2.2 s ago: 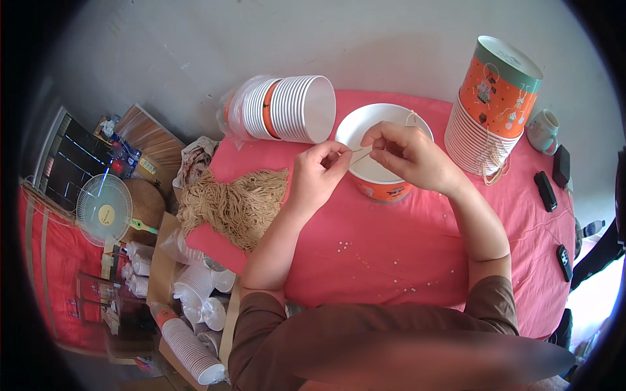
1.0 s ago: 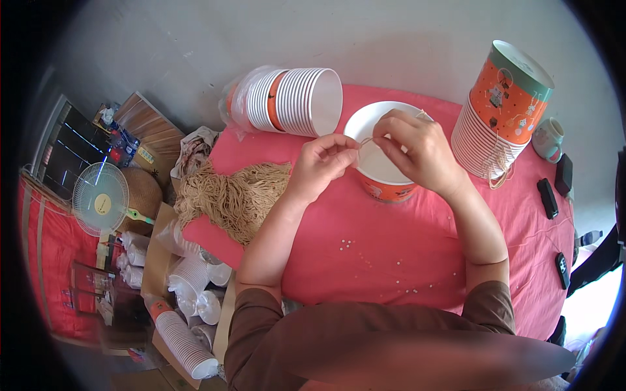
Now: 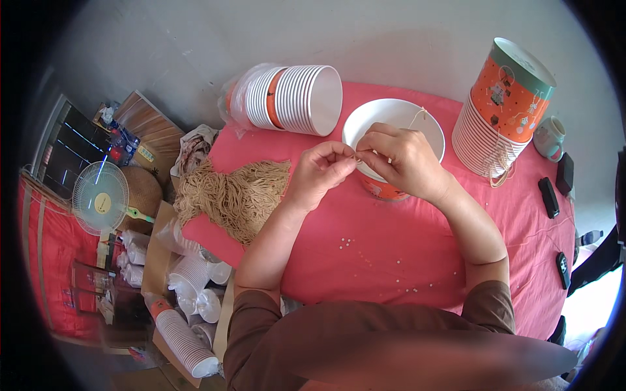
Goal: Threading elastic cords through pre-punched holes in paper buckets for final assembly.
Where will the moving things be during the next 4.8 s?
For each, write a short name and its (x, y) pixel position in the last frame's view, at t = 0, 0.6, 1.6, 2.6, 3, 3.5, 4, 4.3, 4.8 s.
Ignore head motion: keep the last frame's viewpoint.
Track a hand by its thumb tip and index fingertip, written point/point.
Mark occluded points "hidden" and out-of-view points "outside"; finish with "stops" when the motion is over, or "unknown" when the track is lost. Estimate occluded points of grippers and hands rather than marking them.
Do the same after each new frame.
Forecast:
tan elastic cord: (356, 156) (358, 157) (352, 159) (355, 156) (360, 154) (362, 151) (360, 163) (358, 160) (375, 145)
right hand: (365, 157)/(366, 151) (363, 157)/(365, 161) (364, 163)/(361, 158) (368, 162)/(369, 156) (380, 155)/(377, 152) (383, 153)/(381, 148) (377, 172)/(377, 164) (377, 171)/(378, 164) (399, 139)/(403, 133)

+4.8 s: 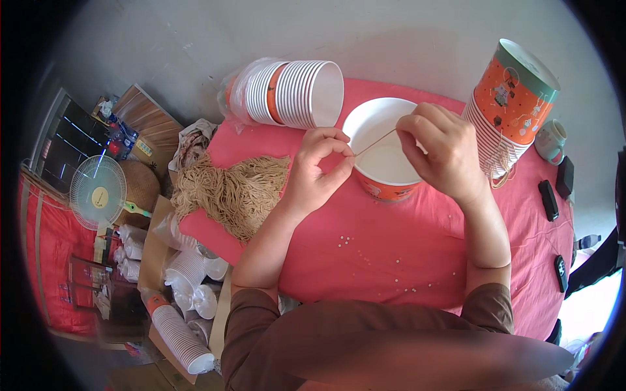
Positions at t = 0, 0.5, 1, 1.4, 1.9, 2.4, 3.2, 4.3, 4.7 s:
orange printed paper bucket: (390, 153) (391, 155) (392, 154) (393, 154) (393, 152) (394, 151) (379, 169) (384, 174) (458, 91)
tan elastic cord: (378, 142) (387, 134) (389, 135) (391, 141) (393, 143) (396, 144) (358, 155) (366, 155) hidden
left hand: (349, 160)/(347, 156) (352, 165)/(350, 159) (353, 167)/(354, 160) (362, 171)/(361, 164) (360, 175)/(359, 169) (363, 173)/(362, 164) (318, 148)/(318, 142) (316, 146)/(322, 140) (313, 146)/(316, 141)
right hand: (403, 137)/(407, 130) (424, 115)/(427, 114) (427, 115)/(426, 113) (423, 119)/(427, 117) (432, 118)/(433, 116) (445, 117)/(442, 115) (414, 220)/(388, 181) (426, 221)/(403, 188) (521, 51)/(508, 28)

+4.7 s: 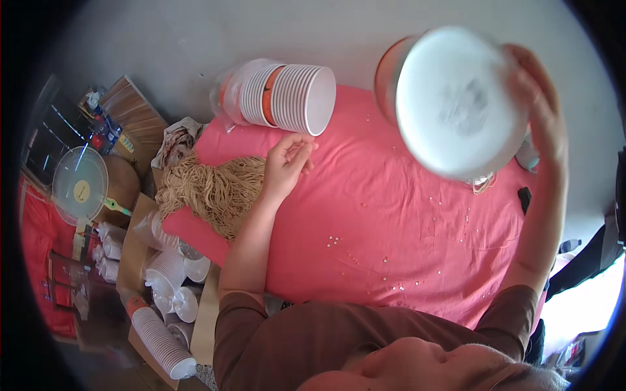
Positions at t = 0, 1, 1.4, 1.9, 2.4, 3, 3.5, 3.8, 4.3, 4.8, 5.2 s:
orange printed paper bucket: (452, 103) (509, 97) (507, 103) stops
orange printed paper bucket: (320, 102) (320, 102) (320, 102) (320, 102) (320, 102) (320, 102) (326, 99) (334, 104) (370, 124) (380, 164) (381, 165)
left hand: (309, 146)/(312, 141) (318, 153)/(321, 150) (321, 156)/(324, 153) (323, 158)/(325, 155) (313, 152)/(316, 148) (311, 148)/(298, 125) (315, 150)/(296, 118) (315, 151)/(297, 121) (319, 153)/(306, 122) (309, 149)/(306, 135) (257, 167)/(255, 166)
right hand: (516, 72)/(506, 50) (547, 71)/(545, 89) (544, 82)/(541, 102) (541, 88)/(538, 108) (548, 83)/(544, 92) (337, 139)/(334, 121) (316, 135)/(323, 134) (329, 138)/(336, 137) (372, 161)/(370, 152) (372, 208)/(378, 202) (362, 207)/(377, 201)

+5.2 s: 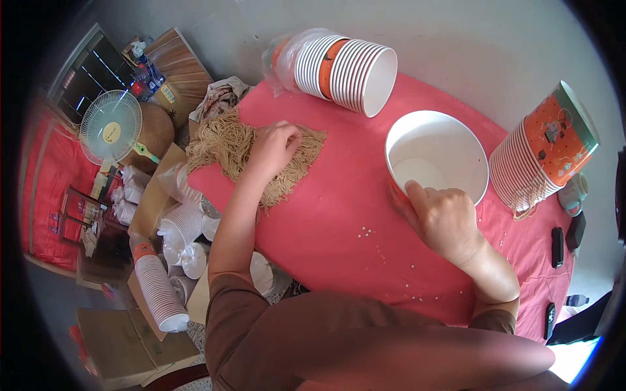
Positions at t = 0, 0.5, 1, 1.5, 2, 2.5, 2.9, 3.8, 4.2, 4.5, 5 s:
orange printed paper bucket: (435, 163) (435, 163) (436, 163) (437, 160) (436, 159) (429, 155) stops
tan elastic cord: hidden hidden hidden (382, 163) (386, 164) (389, 162) (390, 162) (394, 163) (392, 155) (389, 154) (414, 146)
left hand: (298, 139)/(296, 137) (300, 146)/(299, 143) (335, 151)/(334, 147) (379, 164)/(380, 161) (382, 168)/(381, 165) (386, 166)/(383, 162) (385, 165)/(383, 160) (391, 164)/(383, 160) (387, 161)/(382, 157) (388, 161)/(383, 155) (380, 162)/(376, 153)
right hand: (403, 204)/(420, 201) (403, 204)/(420, 199) (403, 204)/(420, 200) (404, 201)/(422, 199) (404, 202)/(421, 198) (421, 197)/(421, 184) (419, 200)/(422, 186) (416, 163)/(412, 156) (398, 156)/(396, 153) (396, 155)/(393, 154) (465, 136)/(458, 134)

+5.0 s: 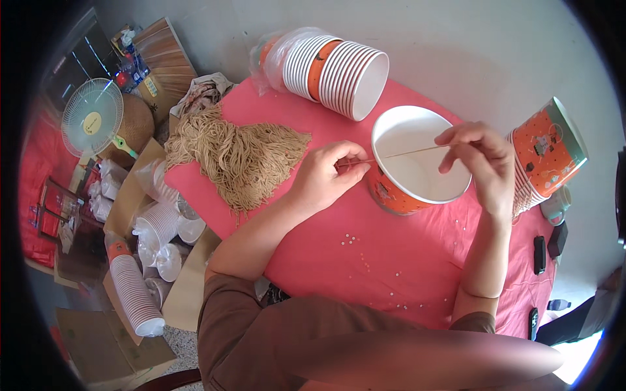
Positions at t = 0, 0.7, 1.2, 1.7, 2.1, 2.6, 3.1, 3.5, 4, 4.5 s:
tan elastic cord: (406, 153) (438, 201) (407, 188) (400, 177) (403, 167) (407, 155) (395, 158) (399, 169) (401, 168) (398, 176)
left hand: (368, 169)/(364, 159) (356, 168)/(367, 166) (355, 168)/(362, 161) (354, 150)/(357, 144) (378, 131)/(388, 122) (390, 165)/(392, 165) (379, 149)/(382, 154) (384, 154)/(387, 157) (380, 160)/(382, 156) (388, 171)/(391, 166)
right hand: (459, 146)/(453, 143) (578, 244)/(560, 239) (434, 204)/(439, 197) (432, 188)/(434, 190) (434, 174)/(435, 172) (420, 152)/(425, 148) (411, 166)/(417, 155) (405, 168)/(412, 162) (417, 160)/(423, 155) (407, 169)/(410, 164)

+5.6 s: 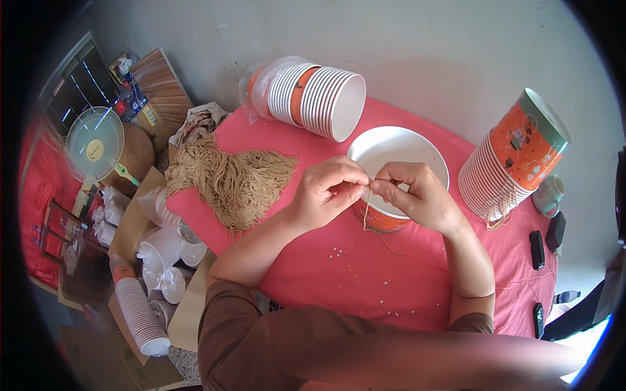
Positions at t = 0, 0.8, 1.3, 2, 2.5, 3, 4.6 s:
tan elastic cord: (369, 194) (361, 197) (362, 197) (365, 191) (370, 187) (373, 180) (392, 166)
left hand: (363, 187)/(365, 181) (359, 185)/(356, 182) (359, 183)/(358, 178) (353, 178)/(360, 178) (356, 181)/(360, 176) (353, 174)/(353, 170) (349, 191)/(348, 185)
right hand: (373, 186)/(375, 190) (367, 196)/(376, 185) (370, 196)/(369, 186) (369, 188)/(369, 177) (379, 179)/(380, 175) (384, 181)/(390, 174) (422, 157)/(429, 155)

